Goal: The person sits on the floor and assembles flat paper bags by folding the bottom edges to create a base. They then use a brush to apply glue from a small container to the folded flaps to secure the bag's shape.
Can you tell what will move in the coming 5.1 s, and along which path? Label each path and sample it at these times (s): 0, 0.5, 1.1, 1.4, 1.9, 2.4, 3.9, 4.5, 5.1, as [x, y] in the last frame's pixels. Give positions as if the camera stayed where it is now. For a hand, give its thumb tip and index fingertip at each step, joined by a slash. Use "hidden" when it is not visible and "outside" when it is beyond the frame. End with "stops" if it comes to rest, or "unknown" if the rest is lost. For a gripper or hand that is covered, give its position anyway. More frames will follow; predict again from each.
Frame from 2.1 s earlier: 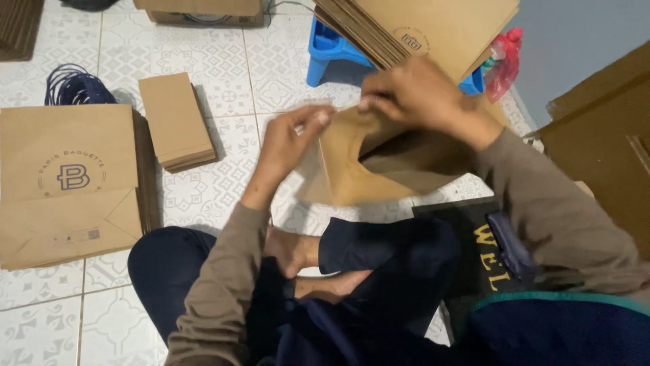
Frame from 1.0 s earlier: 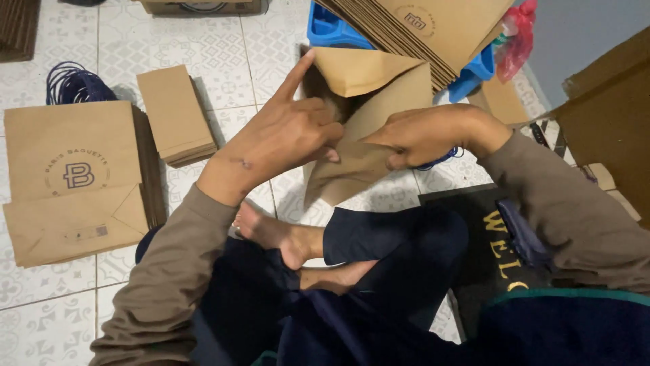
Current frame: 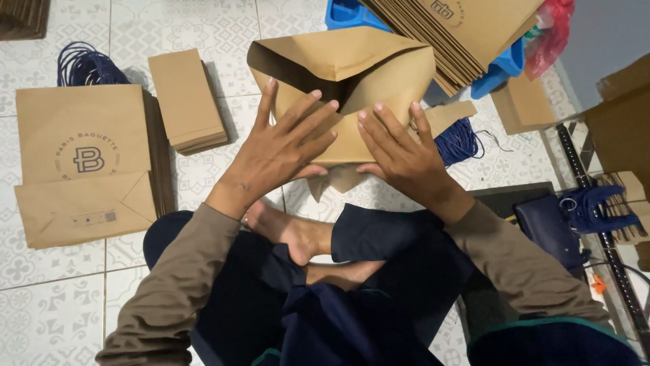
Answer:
brown paper bag with logo: [340, 102] [352, 101] [352, 104] [358, 103] [357, 97] [361, 99] [396, 168] [387, 183] [360, 101]
left hand: [323, 173]/[333, 132] [330, 154]/[334, 150] [320, 156]/[331, 145] [344, 170]/[354, 171] [363, 188]/[353, 175] [366, 170]/[371, 152] [345, 134]/[350, 110] [351, 111]/[363, 108] [265, 95]/[269, 108]
right hand: [351, 168]/[360, 121] [370, 165]/[361, 149] [388, 173]/[366, 147] [382, 148]/[369, 133] [383, 149]/[393, 141] [371, 163]/[386, 156] [356, 104]/[356, 92] [358, 101]/[367, 100] [418, 41]/[415, 10]

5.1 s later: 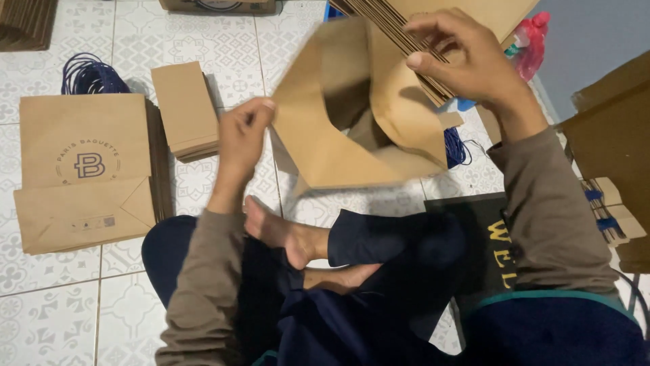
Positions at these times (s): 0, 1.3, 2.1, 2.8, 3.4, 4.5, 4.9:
brown paper bag with logo: [357, 112] [276, 118] [304, 139] [299, 142] [298, 146] [299, 152] [301, 151]
left hand: [269, 105]/[273, 117] [286, 187]/[272, 192] [267, 182]/[274, 159] [264, 185]/[271, 165] [260, 182]/[267, 171] [265, 174]/[260, 180] [270, 179]/[260, 177]
right hand: [410, 57]/[407, 31] [299, 172]/[312, 139] [347, 178]/[345, 150] [337, 171]/[332, 155] [339, 172]/[333, 163] [332, 169]/[340, 170] [339, 174]/[346, 172]

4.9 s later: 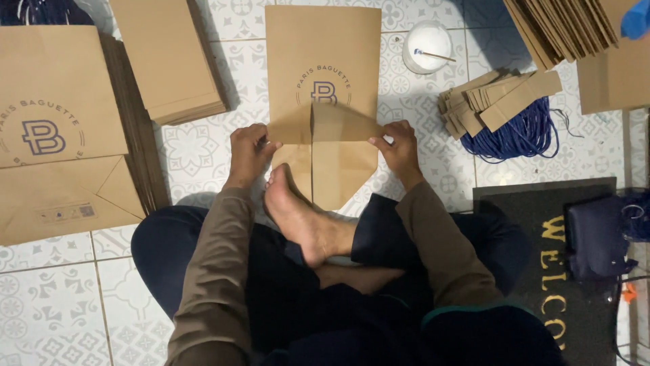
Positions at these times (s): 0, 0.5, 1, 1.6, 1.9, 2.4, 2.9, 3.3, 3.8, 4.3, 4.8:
left hand: [281, 144]/[268, 141] [276, 138]/[269, 136] [298, 134]/[294, 104] [299, 136]/[292, 106] [304, 135]/[297, 104] [305, 135]/[301, 104] [303, 144]/[298, 111] [305, 143]/[301, 110] [294, 126]/[283, 99] [163, 108]/[143, 89] [178, 112]/[151, 93]
right hand: [368, 138]/[379, 136] [372, 137]/[378, 135] [352, 135]/[360, 108] [333, 136]/[340, 109] [320, 134]/[325, 106] [310, 131]/[311, 104] [320, 139]/[331, 112] [311, 100]/[321, 76] [331, 148]/[342, 120] [226, 104]/[215, 77] [205, 95]/[206, 75]

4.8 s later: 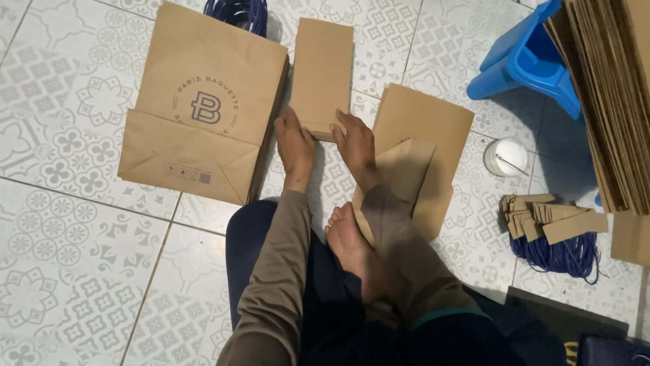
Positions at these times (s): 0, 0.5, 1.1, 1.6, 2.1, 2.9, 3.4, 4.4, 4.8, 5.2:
brown paper bag with logo: [416, 158] [416, 158] [416, 158] [416, 158] [412, 167] stops
rectangular cardboard insert: [322, 73] [325, 66] [417, 155] [429, 213] [427, 206] [414, 199] [415, 203] stops
left hand: [303, 130]/[290, 108] [300, 117]/[288, 100] [361, 158]/[357, 145] [374, 187]/[390, 168] [387, 214]/[375, 173] [384, 210]/[375, 179] [385, 210]/[375, 181] [380, 205]/[367, 180] [389, 213]/[372, 183] [381, 202]/[377, 185]
right hand: [331, 126]/[337, 111] [343, 114]/[347, 119] [456, 213]/[450, 212] [473, 233]/[488, 218] [458, 226]/[464, 218] [437, 215]/[441, 208] [436, 217]/[439, 209] [437, 221]/[441, 213] [437, 220]/[440, 210] [437, 219]/[442, 208]

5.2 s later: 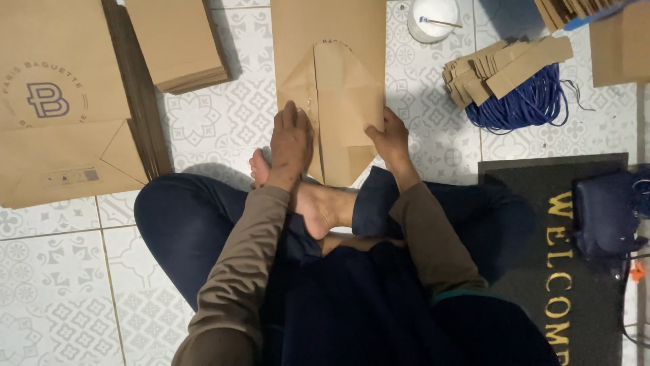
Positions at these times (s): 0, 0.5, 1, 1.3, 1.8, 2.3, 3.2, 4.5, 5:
rectangular cardboard insert: [345, 117] [345, 118] [341, 114] [350, 113] [349, 105] [349, 104] [346, 104] [331, 114] [331, 115]
left hand: [310, 129]/[301, 112] [312, 135]/[316, 118] [318, 142]/[339, 111] [336, 139]/[341, 111] [355, 134]/[352, 108] [359, 138]/[373, 111] [384, 136]/[359, 117] [316, 135]/[296, 92] [316, 137]/[299, 97]
right hand: [367, 123]/[374, 108] [374, 115]/[371, 116] [348, 139]/[353, 115] [384, 133]/[389, 103] [392, 130]/[402, 99] [398, 129]/[409, 92] [387, 111]/[388, 98] [339, 146]/[316, 109] [336, 146]/[317, 108]

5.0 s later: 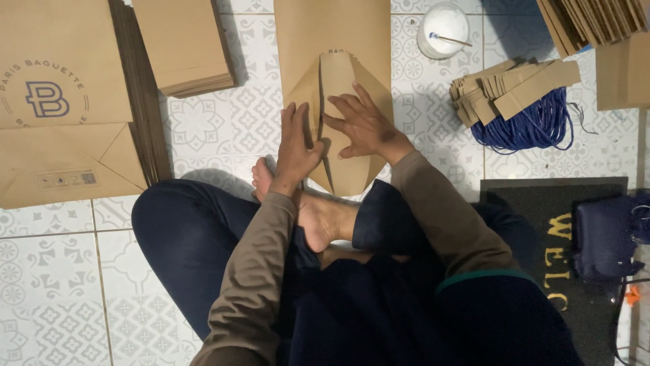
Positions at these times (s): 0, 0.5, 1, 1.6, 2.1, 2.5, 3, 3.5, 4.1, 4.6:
small glue brush: [450, 40] [450, 40] [445, 37] [458, 37] [332, 123] [334, 139] [369, 136] [362, 132] [377, 109] [380, 85]
left hand: [320, 146]/[305, 105] [321, 146]/[307, 108] [319, 141]/[310, 124] [310, 140]/[308, 140] [306, 133]/[306, 137] [310, 134]/[308, 140] [313, 133]/[314, 134] [320, 139]/[318, 136] [323, 139]/[318, 129] [361, 155]/[322, 127]
right hand: [340, 156]/[322, 117] [337, 156]/[319, 120] [437, 47]/[435, 39] [476, 43]/[462, 46] [352, 119]/[348, 122] [353, 137]/[356, 144] [371, 146]/[372, 147] [367, 153]/[366, 150] [383, 122]/[380, 123] [382, 103]/[379, 104]

